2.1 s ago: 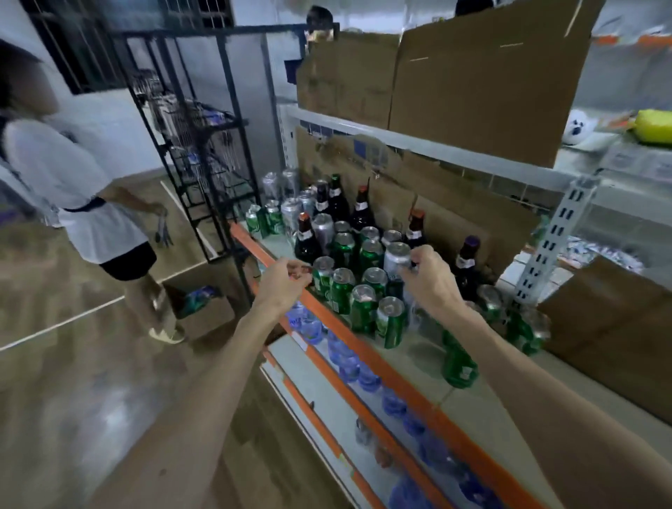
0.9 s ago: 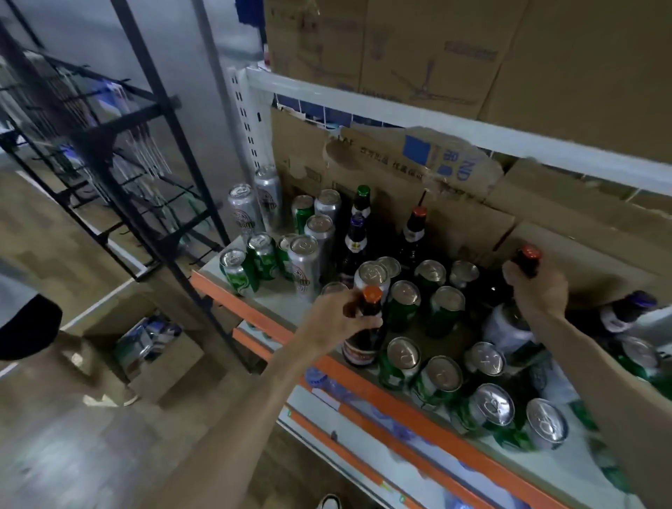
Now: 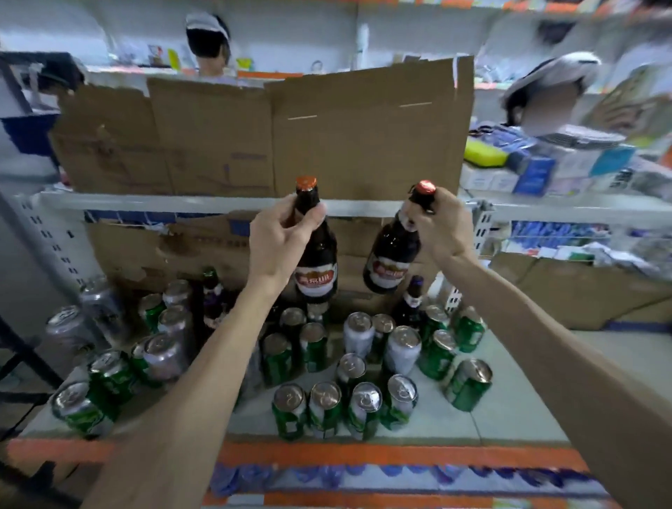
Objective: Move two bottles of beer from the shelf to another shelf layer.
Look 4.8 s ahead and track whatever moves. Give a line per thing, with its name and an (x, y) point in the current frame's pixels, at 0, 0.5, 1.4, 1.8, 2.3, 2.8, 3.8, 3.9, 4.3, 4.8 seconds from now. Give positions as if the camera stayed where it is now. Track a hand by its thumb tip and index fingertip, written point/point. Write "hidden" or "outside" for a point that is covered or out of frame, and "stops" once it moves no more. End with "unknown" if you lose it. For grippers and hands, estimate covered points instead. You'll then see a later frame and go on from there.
brown beer bottle with orange cap: (314, 252) (597, 318) outside outside outside (656, 321) (652, 324) (652, 324) (647, 324) (641, 321)
brown beer bottle with orange cap: (394, 249) outside outside outside outside outside outside outside outside outside
left hand: (322, 206)/(322, 217) (651, 277)/(627, 278) outside outside outside outside outside outside outside outside
right hand: (412, 205)/(413, 210) outside outside outside outside outside outside outside outside outside

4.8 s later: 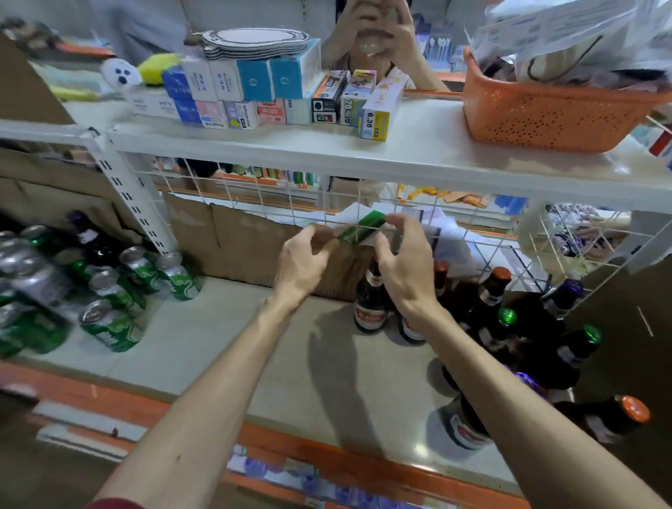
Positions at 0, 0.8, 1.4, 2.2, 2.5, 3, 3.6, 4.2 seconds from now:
brown beer bottle with purple cap: hidden outside outside outside outside outside outside (57, 400)
left hand: (335, 242)/(332, 234) outside outside outside outside outside outside (46, 371)/(37, 368)
right hand: (382, 233)/(386, 220) outside outside outside outside outside outside outside

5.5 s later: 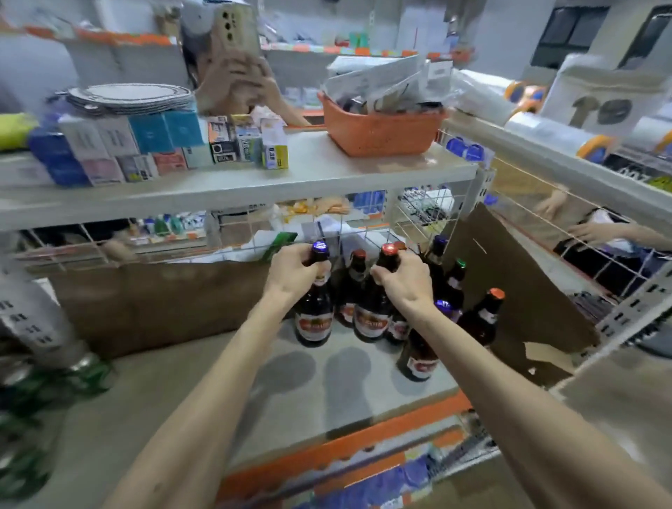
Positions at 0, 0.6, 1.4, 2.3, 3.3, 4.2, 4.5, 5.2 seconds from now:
brown beer bottle with purple cap: (314, 302) (326, 325) (335, 324) (335, 328) (335, 328) (337, 327) (337, 327) hidden
brown beer bottle with orange cap: (375, 300) (392, 310) (376, 312) (378, 316) (379, 316) (383, 321) (383, 321) hidden
left hand: (328, 266)/(325, 262) (327, 291)/(325, 280) (337, 303)/(335, 294) (334, 299)/(328, 284) (334, 302)/(330, 287) (296, 293)/(283, 281) outside outside
right hand: (373, 268)/(384, 272) (376, 280)/(380, 278) (366, 293)/(370, 286) (375, 283)/(369, 275) (371, 288)/(373, 278) (341, 262)/(341, 251) (161, 336)/(169, 320) outside

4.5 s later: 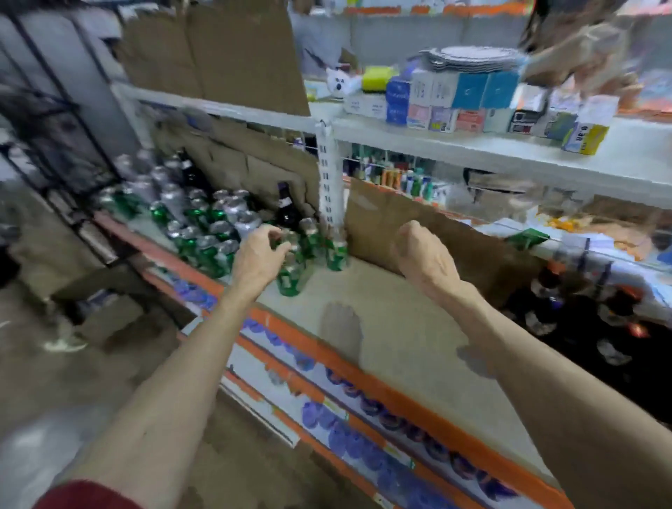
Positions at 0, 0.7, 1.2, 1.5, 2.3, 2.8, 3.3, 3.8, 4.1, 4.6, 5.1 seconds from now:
brown beer bottle with green cap: (192, 174) (192, 174) (192, 174) (192, 174) (192, 174) (187, 178) (193, 181) (184, 158) (178, 130) (221, 139) (273, 362)
brown beer bottle with purple cap: (287, 210) (287, 210) (287, 210) (287, 210) (287, 210) (285, 208) (295, 215) (282, 197) (269, 165) (259, 171) outside
left hand: (289, 244)/(280, 237) (115, 218)/(111, 212) (150, 166)/(149, 162) (178, 160)/(180, 155) (183, 151)/(186, 146) (181, 153)/(181, 144) (189, 160)/(185, 163) (177, 134)/(175, 136) (167, 98)/(169, 101) (204, 105)/(211, 103) (242, 332)/(248, 321)
right hand: (394, 245)/(403, 239) (194, 208)/(203, 200) (195, 169)/(202, 168) (206, 167)/(217, 160) (243, 176)/(251, 175) (266, 187)/(279, 180) (278, 193)/(288, 195) (267, 168)/(276, 170) (250, 136)/(260, 135) (230, 132)/(233, 134) (179, 508)/outside

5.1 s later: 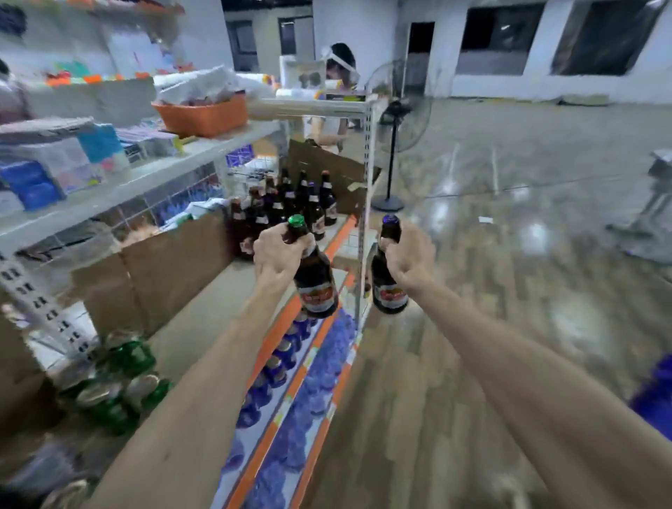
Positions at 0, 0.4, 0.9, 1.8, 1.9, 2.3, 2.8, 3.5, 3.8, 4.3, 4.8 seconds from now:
brown beer bottle with green cap: (312, 274) (395, 236) (440, 188) (391, 167) (373, 170) (315, 202) (310, 211) (306, 210) (303, 217) stops
brown beer bottle with purple cap: (388, 272) (448, 256) (487, 208) (409, 174) (389, 174) (329, 189) (325, 193) (317, 202) stops
left hand: (314, 239)/(304, 245) (402, 209)/(400, 212) (450, 167)/(443, 171) (386, 156)/(381, 161) (362, 161)/(360, 166) (292, 192)/(292, 197) (290, 206)/(287, 209) (290, 206)/(287, 207) (290, 215)/(286, 214) stops
right hand: (389, 241)/(391, 240) (456, 226)/(459, 227) (495, 186)/(498, 187) (398, 165)/(401, 164) (374, 167)/(378, 165) (309, 183)/(314, 181) (306, 189)/(308, 188) (301, 199)/(301, 199) (299, 202)/(295, 201) (301, 205)/(299, 200) (303, 206)/(302, 200)

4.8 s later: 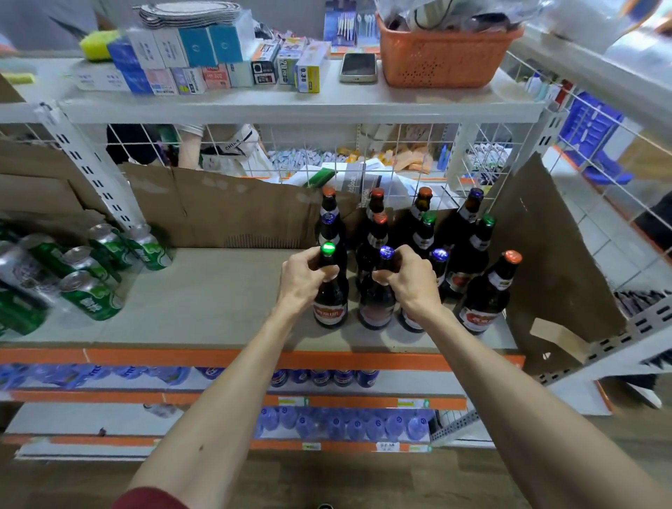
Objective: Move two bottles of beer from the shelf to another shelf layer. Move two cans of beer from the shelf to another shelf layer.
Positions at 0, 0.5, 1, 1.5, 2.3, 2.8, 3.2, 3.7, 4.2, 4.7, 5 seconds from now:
left hand: (338, 268)/(336, 255) (339, 272)/(337, 264) (339, 271)/(336, 257) (342, 275)/(332, 256) (188, 263)/(178, 251) outside outside outside outside outside outside
right hand: (374, 273)/(390, 264) (379, 272)/(386, 263) (378, 274)/(387, 263) (374, 272)/(388, 262) (229, 246)/(231, 235) outside outside outside outside outside outside

